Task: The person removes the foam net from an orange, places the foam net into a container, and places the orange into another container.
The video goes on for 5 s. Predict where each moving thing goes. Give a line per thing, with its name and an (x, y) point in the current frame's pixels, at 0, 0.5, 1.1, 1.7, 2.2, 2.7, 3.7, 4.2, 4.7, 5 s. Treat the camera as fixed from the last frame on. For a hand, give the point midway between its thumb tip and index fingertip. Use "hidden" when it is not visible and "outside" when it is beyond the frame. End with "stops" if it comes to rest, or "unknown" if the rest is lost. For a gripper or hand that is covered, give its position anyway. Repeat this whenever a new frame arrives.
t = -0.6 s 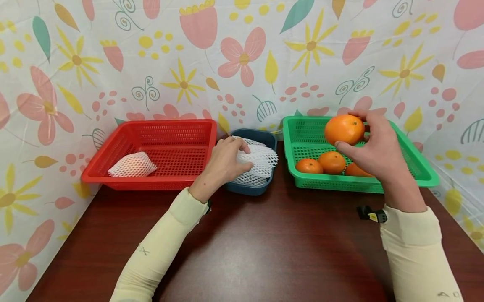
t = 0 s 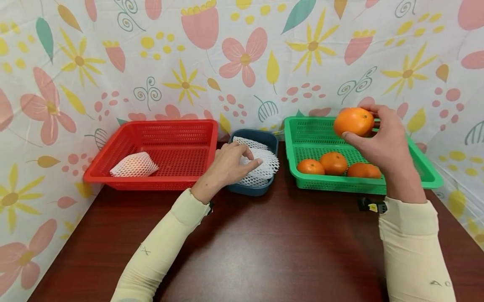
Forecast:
orange: (354, 123) (355, 133) (356, 142) (355, 146) (355, 147) (354, 147) (350, 153) (347, 150) (348, 149) (356, 145)
right hand: (361, 120) (361, 128) (363, 137) (364, 142) (366, 142) (366, 145) (364, 152) (362, 151) (359, 146) (355, 144)

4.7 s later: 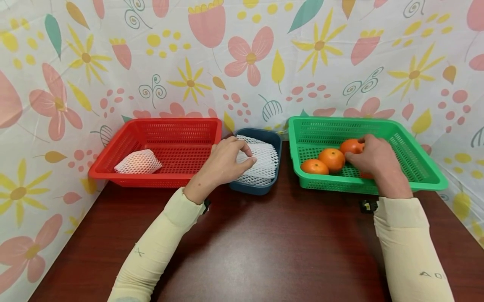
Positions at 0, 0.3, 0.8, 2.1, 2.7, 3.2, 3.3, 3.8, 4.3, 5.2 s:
orange: (353, 149) (362, 145) stops
left hand: (260, 159) (260, 159) (259, 159) (258, 157) (256, 156) (249, 155) (247, 155) (235, 154) (218, 155) (193, 149)
right hand: (363, 147) (360, 145) (347, 142) (311, 151) (306, 164) (302, 175) (302, 177) (301, 185) (296, 191) (295, 193)

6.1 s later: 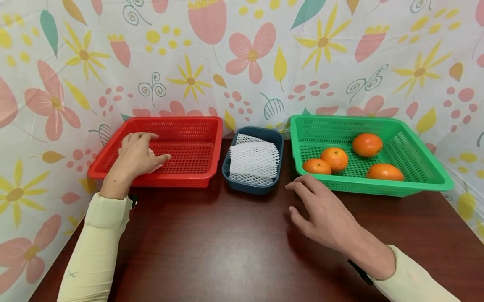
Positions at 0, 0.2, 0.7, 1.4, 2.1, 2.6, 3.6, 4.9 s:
orange: hidden hidden (141, 160) (139, 160) (139, 161) (140, 161) (141, 149) (166, 137)
white foam net: (138, 164) (138, 164) (148, 158) (147, 159) (148, 159) (148, 160) (148, 148) (173, 136)
left hand: (169, 148) (164, 148) (158, 156) (151, 161) (150, 165) (153, 167) (150, 147) (177, 134)

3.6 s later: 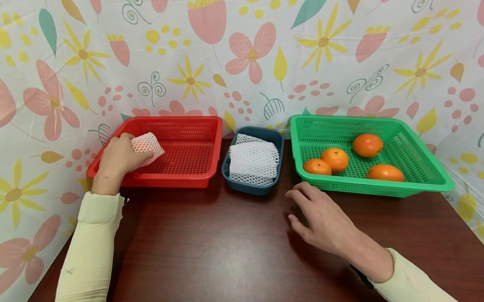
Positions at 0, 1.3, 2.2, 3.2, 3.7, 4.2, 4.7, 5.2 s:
orange: (141, 149) (166, 137) (191, 148) (208, 164) (222, 175) (231, 186) (239, 194) (246, 201)
white foam net: (147, 148) (172, 135) (198, 147) (214, 163) (229, 174) (238, 185) (246, 194) (252, 201)
left hand: (149, 147) (176, 134) (203, 147) (224, 162) (236, 172) (245, 182) (253, 191) (260, 198)
right hand: (296, 206) (296, 207) (294, 208) (294, 209) (293, 209) (292, 210) (291, 211) (288, 214)

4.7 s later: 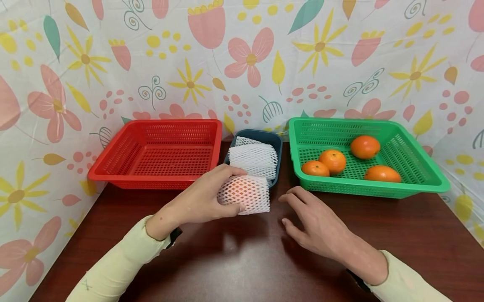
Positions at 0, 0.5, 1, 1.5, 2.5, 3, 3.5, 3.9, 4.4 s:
orange: (238, 195) (244, 202) (248, 207) (251, 210) (255, 215) (257, 215) (263, 215) (268, 218) (271, 220)
white foam net: (245, 195) (250, 202) (254, 207) (257, 210) (261, 216) (262, 217) (264, 218) (266, 220) (267, 223)
left hand: (252, 192) (258, 199) (263, 204) (265, 207) (271, 213) (272, 213) (274, 215) (276, 217) (276, 219)
right hand: (289, 211) (286, 215) (285, 217) (286, 218) (283, 222) (280, 221) (281, 223) (284, 227) (286, 230)

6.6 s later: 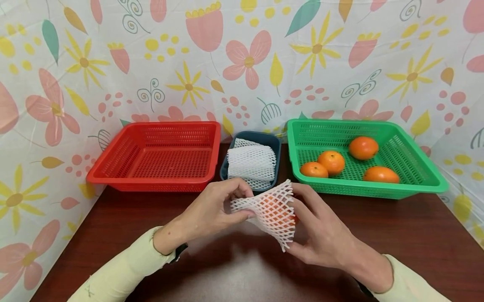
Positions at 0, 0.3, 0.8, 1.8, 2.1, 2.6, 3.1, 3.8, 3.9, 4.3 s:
orange: (278, 213) (279, 213) (283, 212) (287, 206) (294, 195) (313, 179) (327, 164) (335, 149) (335, 146) (330, 137)
white foam net: (268, 211) (266, 210) (261, 205) (252, 196) (245, 185) (242, 179) (243, 175) (246, 163) stops
left hand: (261, 209) (259, 206) (254, 201) (244, 191) (238, 184) (233, 179) (236, 175) (243, 163) (243, 162) (247, 161)
right hand: (288, 219) (288, 218) (291, 212) (296, 205) (304, 197) (322, 179) (336, 165) (344, 150) (344, 146) (338, 137)

